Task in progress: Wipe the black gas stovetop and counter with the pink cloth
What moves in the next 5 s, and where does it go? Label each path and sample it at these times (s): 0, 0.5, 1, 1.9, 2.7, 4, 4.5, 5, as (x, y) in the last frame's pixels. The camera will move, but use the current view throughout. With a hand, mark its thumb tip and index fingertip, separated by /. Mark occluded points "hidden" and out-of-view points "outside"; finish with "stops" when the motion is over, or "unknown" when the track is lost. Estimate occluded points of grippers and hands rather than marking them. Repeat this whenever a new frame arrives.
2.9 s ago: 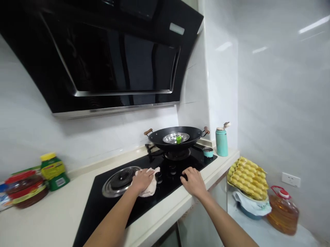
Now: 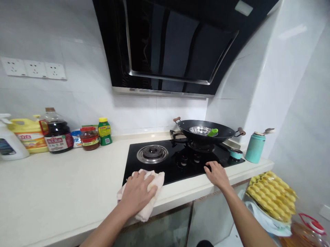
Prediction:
pink cloth: (143, 194) (157, 191) (168, 185) (169, 184) (189, 175) (169, 176) (154, 184) (162, 168)
left hand: (154, 185)/(154, 177) (167, 182)/(166, 176) (165, 179)/(168, 171) (151, 181)/(154, 178) (145, 186)/(146, 184) (145, 185)/(147, 184) (139, 180)/(138, 178) (138, 180)/(139, 178)
right hand: (206, 167)/(206, 165) (207, 166)/(206, 164) (167, 189)/(167, 175) (170, 179)/(174, 166) (195, 177)/(192, 169) (167, 182)/(164, 173) (151, 189)/(147, 179) (167, 159)/(165, 159)

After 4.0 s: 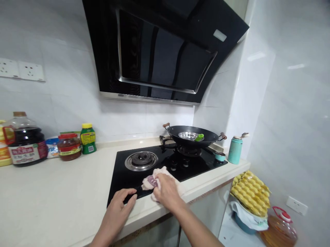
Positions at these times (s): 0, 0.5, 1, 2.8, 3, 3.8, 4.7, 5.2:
pink cloth: (160, 183) (145, 193) (152, 176) hidden hidden (119, 184) (119, 198) (135, 203)
left hand: (136, 195)/(137, 193) (129, 189)/(128, 188) (129, 189)/(128, 187) (106, 193)/(111, 188) (105, 190)/(110, 184) (95, 190)/(98, 188) unknown
right hand: (158, 189)/(155, 180) (141, 198)/(138, 188) (158, 166)/(156, 165) unknown

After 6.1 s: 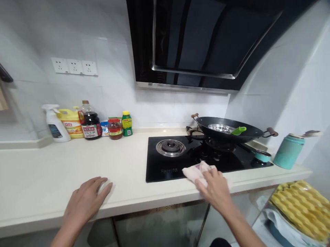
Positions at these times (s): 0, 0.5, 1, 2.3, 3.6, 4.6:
pink cloth: (202, 175) (129, 192) (166, 173) (162, 178) (170, 198) (215, 185)
left hand: (108, 185)/(106, 181) (107, 186)/(106, 181) (107, 185)/(106, 181) (175, 183)/(172, 171) (186, 205)/(184, 192) (225, 206)/(230, 184)
right hand: (198, 180)/(202, 174) (127, 205)/(133, 188) (178, 163)/(176, 168) (206, 171)/(204, 170) (211, 165)/(207, 166) (246, 185)/(242, 185)

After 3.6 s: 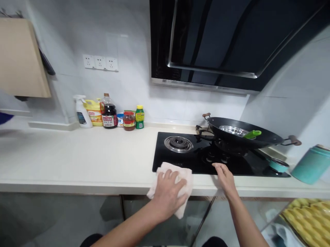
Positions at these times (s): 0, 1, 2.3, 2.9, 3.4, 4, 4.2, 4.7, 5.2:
pink cloth: (172, 187) (218, 184) (100, 176) (79, 174) (121, 150) (148, 134) (149, 137) (136, 168) (129, 167)
left hand: (187, 195)/(187, 184) (226, 205)/(234, 186) (103, 173)/(107, 168) (87, 172)/(91, 161) unknown
right hand: (216, 164)/(212, 165) (251, 189)/(246, 188) (185, 171)/(184, 175) (166, 157)/(165, 157) (161, 158)/(158, 156) stops

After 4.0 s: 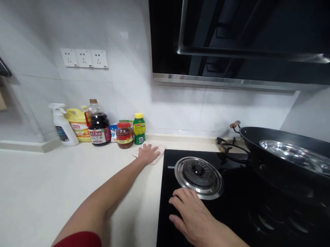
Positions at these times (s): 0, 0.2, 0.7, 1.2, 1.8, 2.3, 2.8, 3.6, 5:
pink cloth: (152, 154) (153, 159) outside outside outside (77, 175) (112, 164) (167, 153) outside
left hand: (159, 151)/(157, 147) (162, 158)/(160, 153) outside/(136, 232) unknown
right hand: (174, 219)/(169, 209) (174, 219)/(170, 209) (177, 220)/(171, 209) (177, 218)/(171, 210) (178, 219)/(171, 210) (177, 221)/(170, 210) (178, 220)/(170, 209) (174, 216)/(171, 207) outside

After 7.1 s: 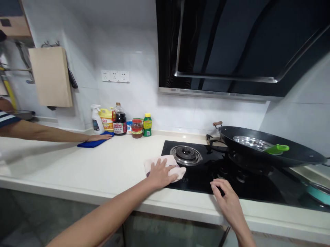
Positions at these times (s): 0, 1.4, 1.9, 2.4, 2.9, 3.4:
pink cloth: (164, 169) (137, 166) (63, 177) (50, 181) (110, 195) (129, 197)
left hand: (178, 175)/(176, 166) (147, 170)/(144, 161) (83, 168)/(75, 165) (61, 180)/(55, 178) (122, 196)/(114, 188) (128, 222)/(125, 201)
right hand: (213, 186)/(210, 186) (215, 187)/(216, 187) (215, 189)/(215, 187) (215, 189)/(215, 188) (189, 193)/(186, 191) (108, 225)/(114, 203)

